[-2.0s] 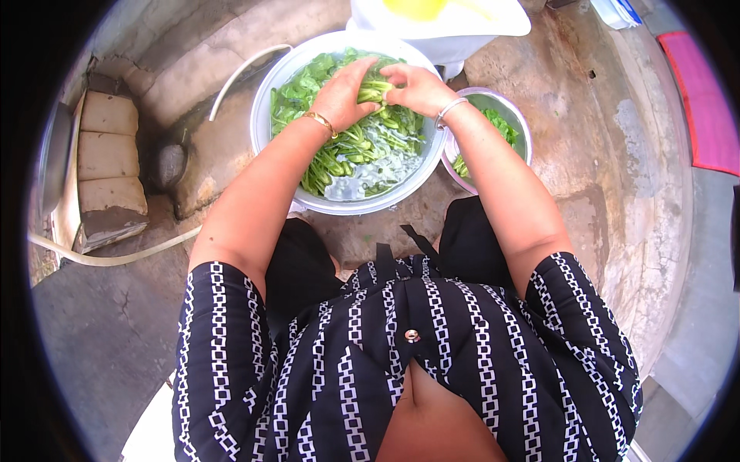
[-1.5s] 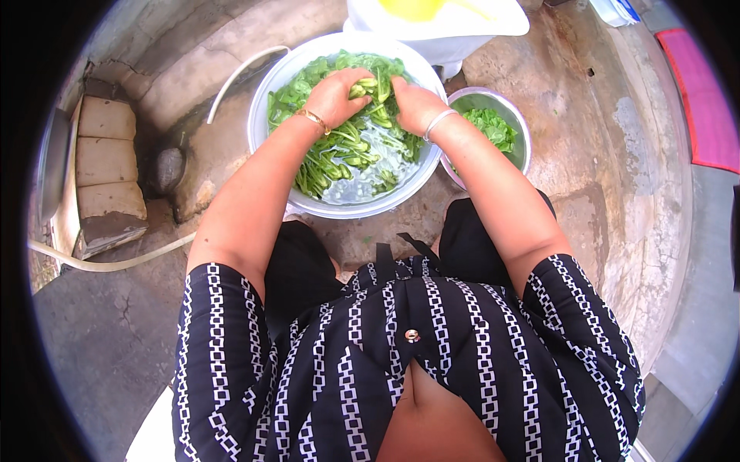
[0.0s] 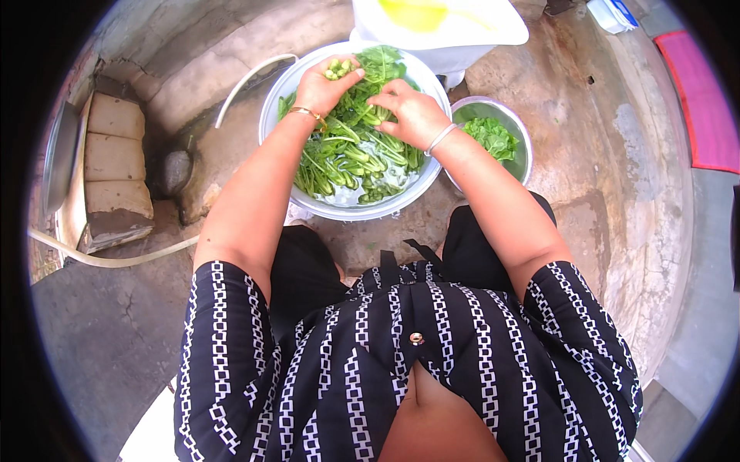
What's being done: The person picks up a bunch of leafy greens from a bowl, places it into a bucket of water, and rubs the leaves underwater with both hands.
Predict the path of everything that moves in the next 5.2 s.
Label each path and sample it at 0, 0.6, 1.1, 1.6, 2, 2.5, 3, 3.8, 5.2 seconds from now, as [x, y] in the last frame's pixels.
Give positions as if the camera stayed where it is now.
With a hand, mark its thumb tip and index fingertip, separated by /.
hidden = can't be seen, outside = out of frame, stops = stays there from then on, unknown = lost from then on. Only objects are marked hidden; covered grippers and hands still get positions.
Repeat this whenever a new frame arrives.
bunch of leafy greens: [350, 85] [348, 84] [346, 83] [354, 84] [353, 58] [367, 117] [362, 118] [363, 116] [338, 49]
right hand: [382, 130]/[371, 103] [379, 100]/[387, 78] [370, 110]/[368, 84] [365, 82]/[363, 59] [389, 34]/[380, 10] [373, 130]/[361, 82] [377, 144]/[366, 118] [379, 146]/[371, 133] outside

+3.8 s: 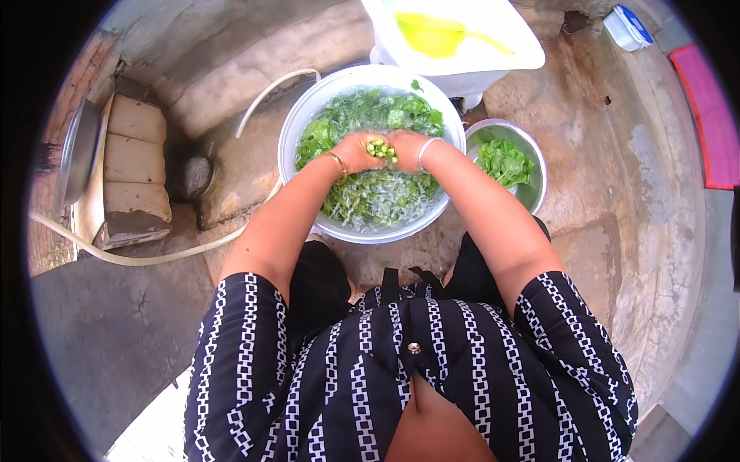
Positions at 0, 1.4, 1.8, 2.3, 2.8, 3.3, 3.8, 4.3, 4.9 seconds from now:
bunch of leafy greens: [379, 136] [346, 89] [380, 114] [573, 151] [490, 167] [502, 162] stops
bunch of leafy greens: hidden hidden hidden hidden hidden hidden [370, 149] [353, 138] [387, 149]
left hand: [384, 167]/[389, 151] [366, 2]/outside [406, 61]/[405, 47] [596, 139]/[595, 123] [455, 197]/[471, 196] [494, 104]/[502, 93] [340, 174]/[363, 160] [349, 132]/[351, 124] [372, 179]/[381, 149]
right hand: [394, 167]/[386, 154] [353, 20]/[307, 10] [396, 61]/[382, 55] [592, 134]/[588, 112] [488, 205]/[479, 188] [511, 108]/[500, 88] [395, 176]/[396, 158] [377, 161]/[371, 146] [415, 146]/[412, 143]

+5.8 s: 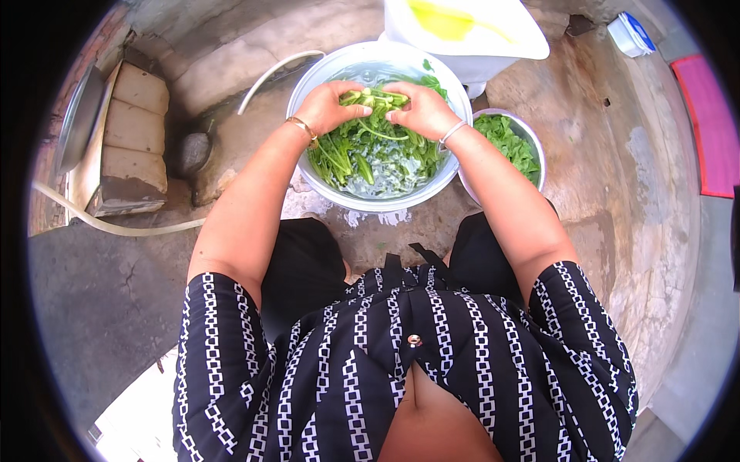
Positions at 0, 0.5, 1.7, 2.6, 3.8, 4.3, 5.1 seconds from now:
bunch of leafy greens: [373, 106] [374, 105] [381, 110] [375, 98] [377, 99] [373, 92] [342, 81]
left hand: [367, 113]/[360, 91] [361, 121]/[352, 106] [374, 132]/[380, 104] [381, 100]/[382, 85] [385, 102]/[385, 71] [384, 81]/[385, 56] [345, 55]/[336, 47]
right hand: [387, 119]/[384, 96] [401, 160]/[405, 150] [393, 132]/[393, 111] [423, 110]/[422, 98] [396, 98]/[388, 78] [399, 69]/[392, 45] [384, 114]/[384, 97]

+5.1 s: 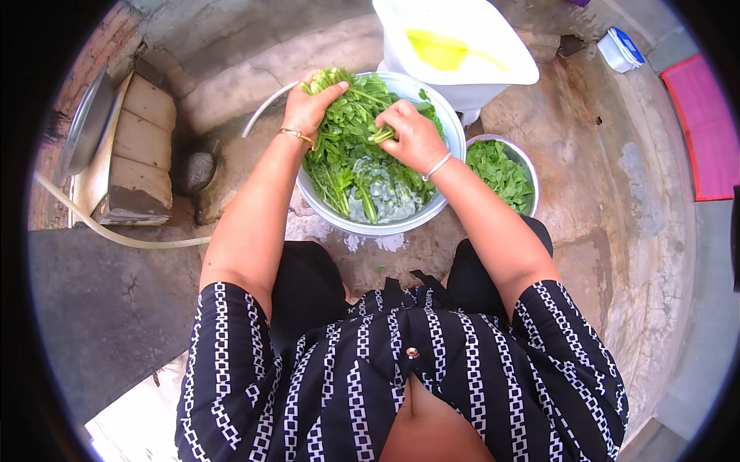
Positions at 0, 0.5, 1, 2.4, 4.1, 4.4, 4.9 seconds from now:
bunch of leafy greens: [343, 110] [378, 120] [394, 123] [379, 112] [401, 68] [394, 99] [588, 154]
left hand: [346, 85]/[338, 77] [391, 115]/[383, 89] [403, 118]/[404, 93] [398, 82]/[385, 70] outside [430, 30]/[417, 15] [614, 118]/[616, 106]
right hand: [382, 142]/[382, 126] [392, 115]/[393, 97] [391, 132]/[393, 92] [382, 115]/[394, 94] [409, 32]/[401, 20] [400, 76]/[403, 45] [573, 134]/[572, 119]

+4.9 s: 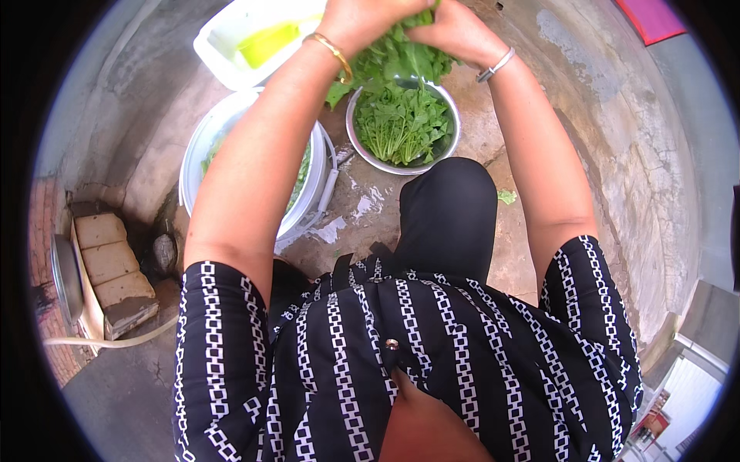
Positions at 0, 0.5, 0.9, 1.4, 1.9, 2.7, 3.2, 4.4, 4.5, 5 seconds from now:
bunch of leafy greens: [393, 49] [409, 105] [405, 114] [387, 106] stops
bunch of leafy greens: hidden hidden hidden hidden [212, 183] [215, 179] [221, 161] [196, 166] [196, 166] [207, 161]
left hand: outside [421, 137]/[433, 137] [404, 163]/[416, 162] [231, 138]/[235, 122] [194, 184]/[196, 170] [198, 189]/[201, 175] [235, 165]/[204, 125] [187, 151]/[186, 146] [189, 151]/[186, 146] [200, 152]/[199, 146]
right hand: [399, 36]/[395, 21] [436, 130]/[428, 116] [431, 143]/[425, 135] [257, 116]/[248, 109] [240, 204]/[235, 202] [242, 201]/[237, 203] [216, 165]/[205, 155] [261, 195]/[233, 201] [263, 211]/[230, 213] [248, 185]/[240, 186]

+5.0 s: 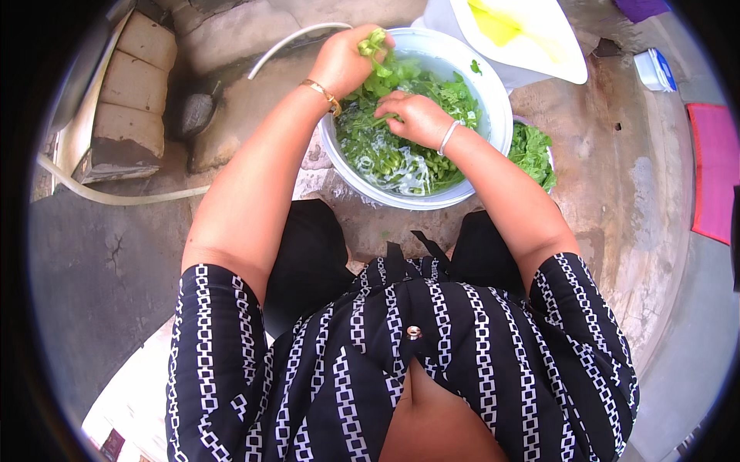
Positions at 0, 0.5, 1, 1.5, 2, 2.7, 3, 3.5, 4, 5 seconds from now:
bunch of leafy greens: [382, 67] [392, 76] [397, 83] [372, 73] [398, 91] [382, 76] [379, 76] [378, 87] [374, 92] [394, 91]
left hand: [385, 52]/[389, 46] [399, 79]/[402, 65] [402, 86]/[404, 68] [380, 61]/[388, 49] [410, 80]/[414, 63] [400, 59]/[396, 49] [397, 61]/[395, 50] [392, 73]/[394, 59] [389, 81]/[394, 65] [403, 77]/[406, 64]
right hand: [391, 124]/[380, 118] [426, 107]/[422, 99] [433, 99]/[439, 71] [460, 86]/[462, 76] [432, 78]/[428, 63] [428, 115]/[425, 85] [438, 116]/[441, 102] [441, 100]/[439, 96] [410, 92]/[417, 93] [557, 99]/[552, 87]

